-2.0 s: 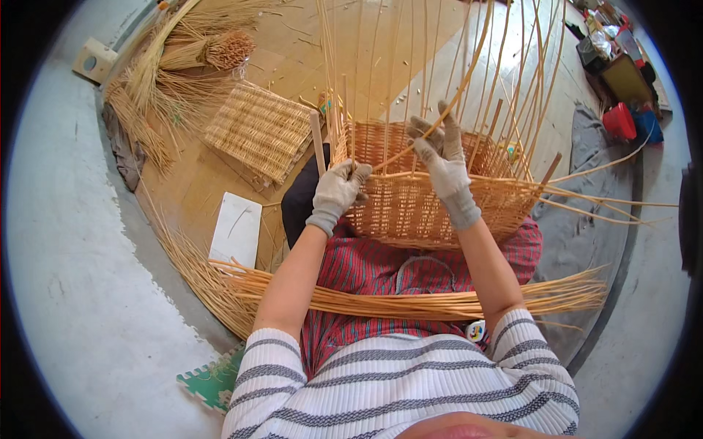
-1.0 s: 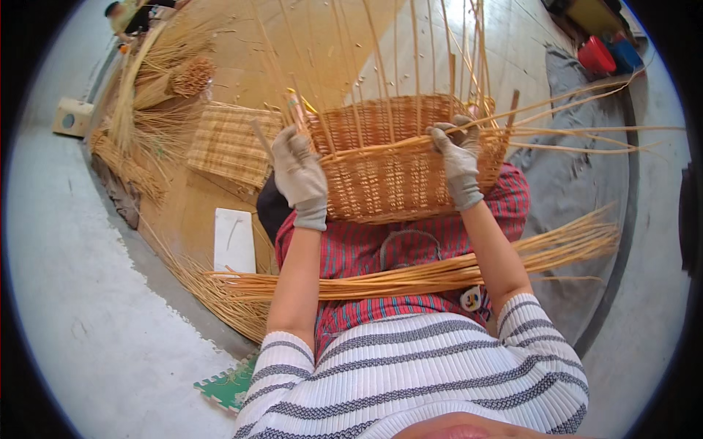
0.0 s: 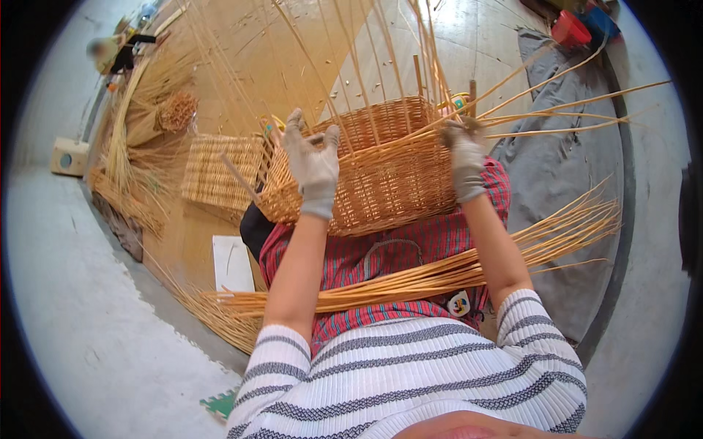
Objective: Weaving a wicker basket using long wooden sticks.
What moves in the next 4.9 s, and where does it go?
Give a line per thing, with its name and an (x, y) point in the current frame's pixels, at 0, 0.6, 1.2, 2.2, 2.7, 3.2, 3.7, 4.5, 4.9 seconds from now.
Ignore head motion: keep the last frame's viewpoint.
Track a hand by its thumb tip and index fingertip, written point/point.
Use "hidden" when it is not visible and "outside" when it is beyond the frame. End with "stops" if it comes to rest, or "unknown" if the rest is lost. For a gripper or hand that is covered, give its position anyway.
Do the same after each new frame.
unfinished wicker basket: (371, 167) (367, 166) (367, 170) (377, 170) (383, 167) (360, 173) (390, 164) (346, 175) (346, 175)
long wicker stick: (494, 119) (357, 13) (531, 125) (522, 112) (520, 138) hidden hidden hidden hidden
long wicker stick: hidden hidden hidden hidden hidden hidden hidden (325, 245) (341, 335)
left hand: (347, 127)/(320, 117) (386, 132)/(387, 145) (418, 122)/(417, 112) (454, 155)/(459, 112) (395, 120)/(405, 118) (463, 122)/(465, 108) (261, 290)/(260, 285) (280, 260)/(280, 256) (236, 207)/(225, 197)
right hand: (449, 122)/(454, 117) (373, 64)/(367, 40) (500, 121)/(511, 119) (517, 107)/(517, 100) (458, 126)/(461, 122) (467, 121)/(476, 119) (476, 99)/(498, 84) (317, 269)/(311, 273) (242, 298)/(234, 281)

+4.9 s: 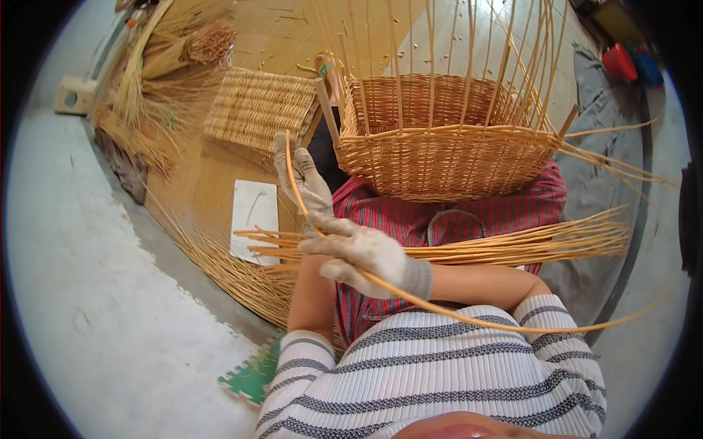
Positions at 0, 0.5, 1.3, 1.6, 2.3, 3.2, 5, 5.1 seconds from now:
unfinished wicker basket: (445, 139) (447, 133) (440, 133) (446, 134) (450, 137) (465, 138) (460, 134) (462, 129)
long wicker stick: (434, 309) (426, 294) (499, 149) (504, 136) (486, 115) (412, 1) (570, 151) (572, 150)
left hand: (308, 148)/(293, 133) (352, 162)/(340, 130) (311, 111)/(337, 136) (351, 139)/(346, 139) (360, 140)/(344, 137) (409, 126)/(406, 138) (505, 121)/(496, 131) (509, 123)/(499, 128)
right hand: (330, 263)/(315, 239) (316, 221)/(317, 210) (418, 143)/(428, 153) (421, 138)/(433, 134) (432, 128)/(432, 115) (428, 52)/(424, 18) (547, 148)/(554, 137) (531, 146)/(540, 129)

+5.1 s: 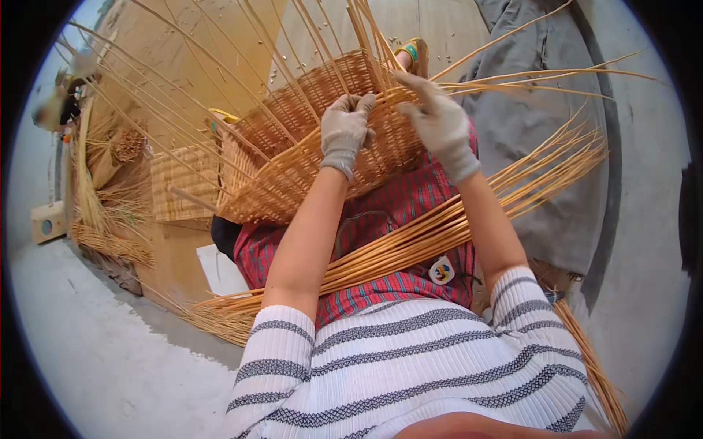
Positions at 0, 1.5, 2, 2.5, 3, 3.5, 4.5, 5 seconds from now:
unfinished wicker basket: (319, 140) (286, 147) (302, 152) (299, 151) (299, 151) (298, 150) (309, 149) (306, 148)
long wicker stick: hidden hidden hidden (358, 213) (461, 101) (422, 87) (477, 54) (264, 180)
left hand: (373, 102)/(368, 111) (392, 147)/(340, 96) (321, 207)/(304, 175) (312, 220)/(310, 211) (372, 184)/(372, 181) (314, 145)/(292, 120) (400, 111)/(372, 64) (272, 130)/(268, 111)
right hand: (410, 112)/(411, 88) (380, 130)/(364, 134) (382, 170)/(397, 138) (397, 201)/(399, 193) (425, 138)/(430, 103) (464, 63)/(475, 57) (489, 49)/(474, 46) (342, 84)/(346, 53)

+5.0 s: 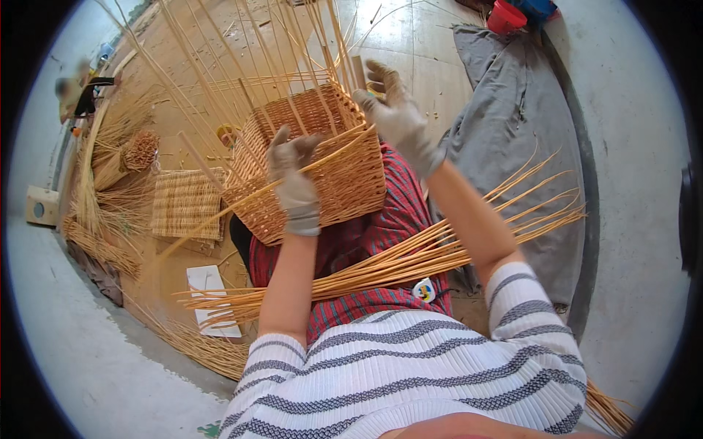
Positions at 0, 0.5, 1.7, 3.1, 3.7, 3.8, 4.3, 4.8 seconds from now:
unfinished wicker basket: (308, 162) (315, 170) (300, 162) (293, 157) (298, 152) (302, 151) (293, 154) (306, 151)
long wicker stick: (269, 187) hidden (319, 132) hidden hidden hidden hidden hidden
long wicker stick: hidden hidden hidden (395, 95) (402, 91) (406, 91) (396, 94) (272, 26)
left hand: (282, 146)/(280, 132) (385, 33)/(373, 6) (295, 156)/(306, 132) (309, 189)/(311, 186) (300, 157)/(277, 137) (323, 138)/(315, 131) (344, 128)/(299, 124) (331, 128)/(330, 146)
right hand: (340, 115)/(345, 93) (346, 112)/(360, 110) (326, 123)/(343, 130) (418, 104)/(421, 85) (419, 100)/(425, 93) (421, 98)/(426, 91) (425, 98)/(427, 90) (297, 42)/(288, 25)

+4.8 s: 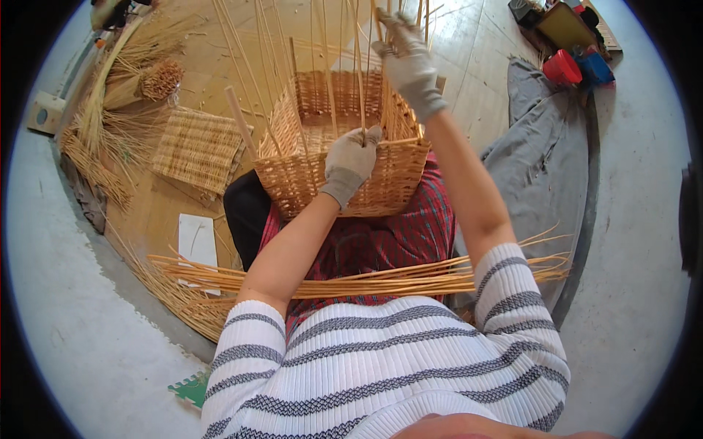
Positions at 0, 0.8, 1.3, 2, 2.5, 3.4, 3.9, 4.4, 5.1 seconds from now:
long wicker stick: (379, 22) (522, 162) stops
long wicker stick: hidden hidden (387, 126) (474, 139) (472, 128) (509, 123) (452, 120) (499, 125) (282, 198)
left hand: (376, 131)/(367, 146) (343, 142)/(341, 129) (267, 190)/(266, 183) (306, 164)/(292, 136) (317, 139)/(308, 122) (359, 125)/(337, 133) (398, 136)/(394, 142) (396, 139)/(392, 138) (403, 139)/(386, 102)
right hand: (377, 37)/(376, 16) (372, 264)/(368, 254) (473, 170)/(480, 155) (484, 133)/(496, 125) (471, 124)/(482, 117) (431, 134)/(421, 132) (466, 103)/(484, 89) (496, 117)/(506, 109) (386, 148)/(387, 119)

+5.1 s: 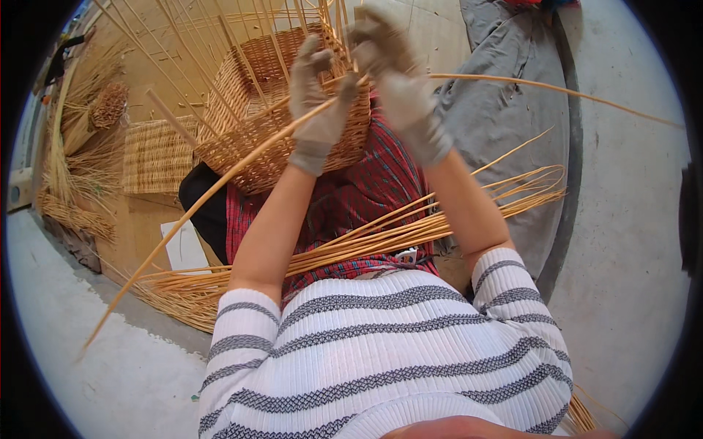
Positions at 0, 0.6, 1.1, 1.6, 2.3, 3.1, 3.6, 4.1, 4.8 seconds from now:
unfinished wicker basket: (280, 110) (288, 114) (261, 144) (261, 144) (282, 111) (277, 110) (290, 108) (292, 109) (261, 134)
long wicker stick: hidden hidden hidden (298, 200) (391, 82) (338, 24) (487, 61) (406, 54) hidden
left hand: (347, 78)/(319, 45) (364, 17)/outside (200, 278)/(192, 268) (232, 215)/(229, 210) (236, 138)/(215, 122) (272, 99)/(270, 115) (268, 72)/(255, 60) (331, 70)/(327, 90) (178, 246)/(179, 242)
right hand: (328, 93)/(323, 62) (348, 52)/(363, 49) (307, 229)/(295, 220) (312, 207)/(288, 178) (376, 78)/(386, 70) (321, 37)/(318, 28) (407, 65)/(426, 56) (412, 36)/(420, 23) (336, 182)/(334, 175)

